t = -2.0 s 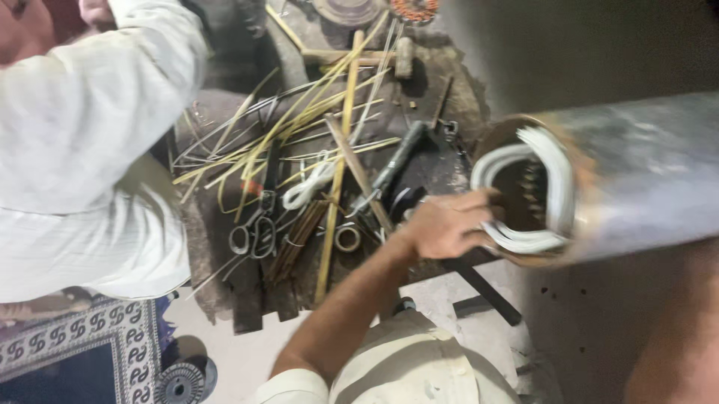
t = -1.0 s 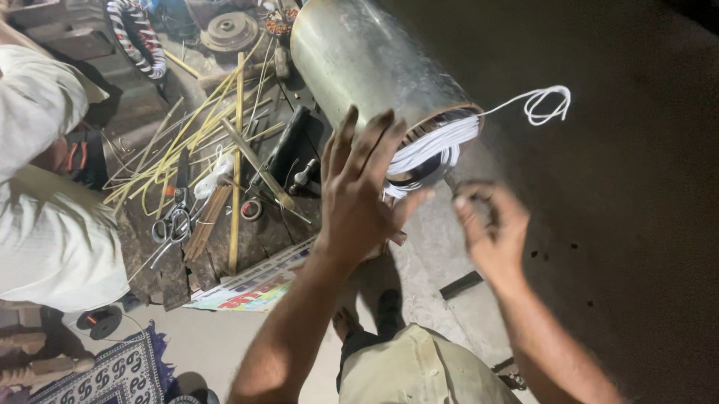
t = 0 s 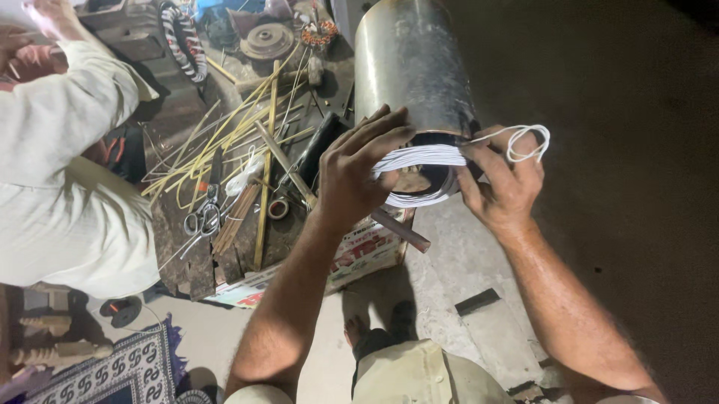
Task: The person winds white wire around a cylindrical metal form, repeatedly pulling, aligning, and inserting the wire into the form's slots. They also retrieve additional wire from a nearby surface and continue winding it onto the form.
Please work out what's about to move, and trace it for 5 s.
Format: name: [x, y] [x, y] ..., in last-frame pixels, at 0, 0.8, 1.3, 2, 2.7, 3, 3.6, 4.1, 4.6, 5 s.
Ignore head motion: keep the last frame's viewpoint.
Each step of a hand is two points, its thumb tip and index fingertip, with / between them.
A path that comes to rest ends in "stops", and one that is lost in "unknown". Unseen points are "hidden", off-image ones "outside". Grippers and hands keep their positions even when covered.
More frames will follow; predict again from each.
cylindrical metal motor stator: [416, 90] [417, 104] [416, 109] [413, 96] [413, 96] [419, 98] [447, 99] [468, 107] [481, 107] [463, 107]
left hand: [407, 158]/[409, 127] [384, 175]/[382, 131] [392, 181]/[365, 133] [353, 187]/[333, 146] [326, 65]/[326, 49] [369, 39]/[382, 41] [329, 156]/[333, 137] [359, 132]/[343, 103] [363, 125]/[351, 87] [376, 95]/[367, 74]
right hand: [454, 159]/[468, 147] [592, 396]/[596, 375] outside [569, 359]/[558, 318] [510, 187]/[526, 175] [368, 195]/[406, 181] [547, 136]/[556, 152] [577, 128]/[603, 116] [580, 144]/[607, 122] [482, 173]/[543, 175]

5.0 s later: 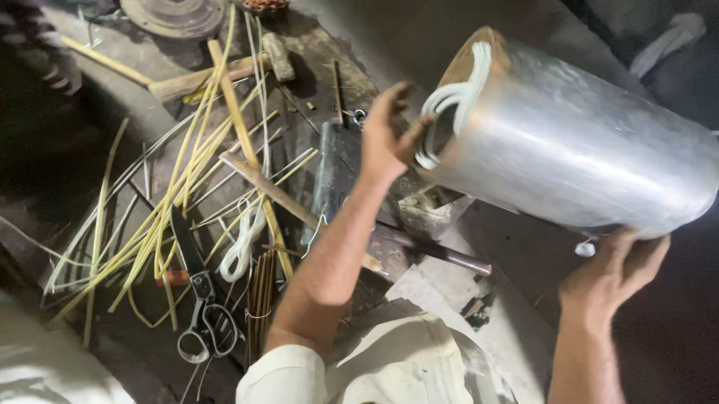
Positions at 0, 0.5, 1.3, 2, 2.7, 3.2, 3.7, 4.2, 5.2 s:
cylindrical metal motor stator: [567, 140] [531, 159] [509, 141] stops
left hand: [436, 117]/[410, 82] [376, 176]/[364, 154] [451, 308]/[430, 283] [481, 400]/[462, 378] outside outside outside outside unknown
right hand: [624, 228]/[657, 213] [509, 308]/[524, 290] [527, 386]/[521, 371] outside/[476, 390] outside outside outside outside outside

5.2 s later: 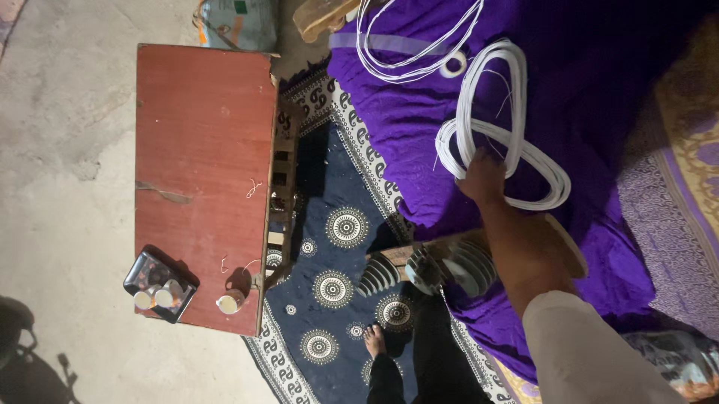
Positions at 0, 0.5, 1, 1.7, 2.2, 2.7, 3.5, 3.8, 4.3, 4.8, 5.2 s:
bundle of white wire coils: [492, 107] [507, 82] outside outside outside outside outside outside outside outside outside
right hand: [456, 180]/[483, 144] [487, 121]/[501, 120] [695, 385]/[701, 371] outside outside outside outside outside outside outside outside

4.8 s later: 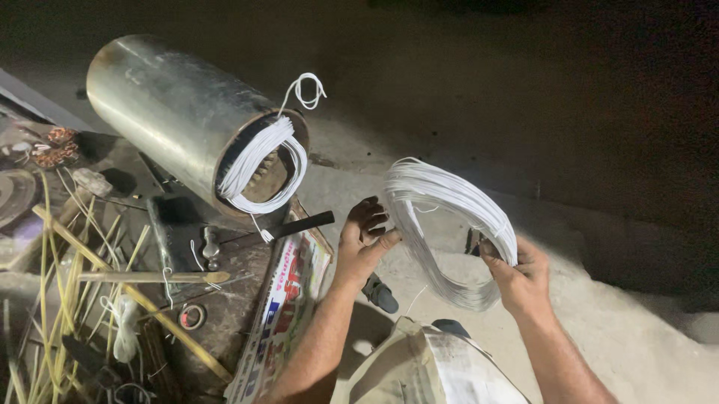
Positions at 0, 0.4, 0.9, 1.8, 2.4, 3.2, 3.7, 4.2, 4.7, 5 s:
bundle of white wire coils: [452, 230] [428, 186] [418, 159] [408, 171] [415, 216] [355, 97] [279, 107] [288, 116] [330, 175] [333, 173]
left hand: [395, 236]/[377, 203] [390, 218]/[385, 206] [443, 201]/[423, 181] [393, 232]/[393, 215] [368, 199]/[374, 184] [361, 275]/[351, 269] [365, 329]/[363, 336] [367, 318]/[363, 323] [346, 273]/[343, 274] [313, 208]/[316, 211]
right hand: [485, 253]/[486, 242] [451, 212]/[459, 209] [433, 180]/[430, 173] [466, 163]/[452, 135] [462, 219]/[457, 213] [347, 134]/[353, 131] [281, 132]/[277, 129] [291, 154]/[277, 138] [298, 157]/[292, 139] [312, 147]/[298, 142]

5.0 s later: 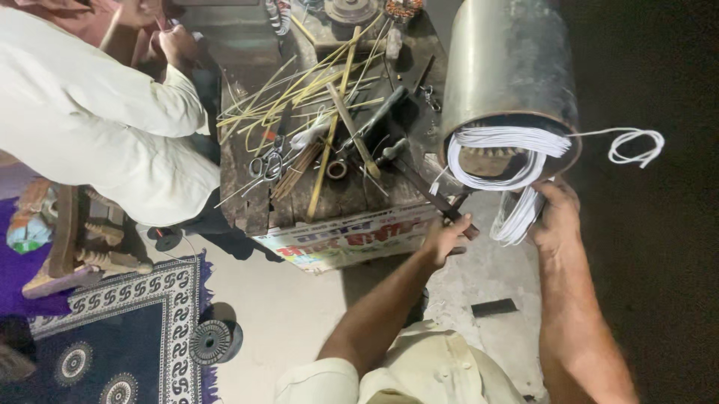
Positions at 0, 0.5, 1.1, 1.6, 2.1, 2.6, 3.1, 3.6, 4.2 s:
bundle of white wire coils: [519, 213] [507, 221] [509, 206] [526, 166] [522, 162] [528, 167] [534, 158] [530, 159] [516, 153]
single white wire coil: hidden hidden hidden hidden hidden hidden [552, 180] [612, 127] outside
ball-peen hammer with dark handle: [427, 189] [380, 179] [360, 173] stops
left hand: [471, 213]/[469, 217] [377, 215]/[365, 212] [422, 232]/[419, 220] [509, 217]/[505, 213] [495, 212]/[492, 213] [510, 215]/[504, 199] [503, 202]/[503, 195] [512, 192]/[510, 190] [506, 213]/[503, 190]
right hand: [534, 180]/[530, 166] [504, 206]/[521, 188] [514, 210]/[508, 205] [526, 202]/[517, 204] [513, 190]/[507, 194] [530, 186]/[522, 184] [543, 171]/[538, 168] [599, 136]/[593, 143] outside

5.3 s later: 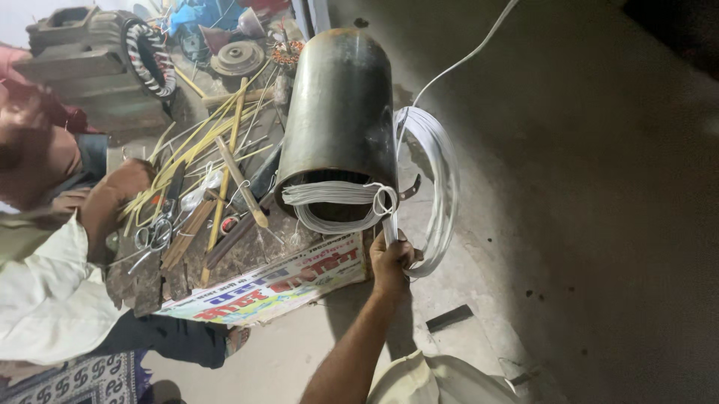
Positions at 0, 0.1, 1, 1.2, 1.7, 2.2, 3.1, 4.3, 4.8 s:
bundle of white wire coils: [425, 191] [413, 190] [421, 211] [405, 214] [393, 231] stops
single white wire coil: hidden hidden hidden hidden [539, 274] outside outside [278, 373] [269, 382]
left hand: [403, 245]/[402, 240] [410, 245]/[406, 241] [411, 226]/[410, 216] [416, 241]/[406, 227] outside/[414, 350] [86, 328]/[167, 294] outside [139, 353]/[167, 342] outside/[126, 379]
right hand: outside [677, 16]/[696, 20] unknown

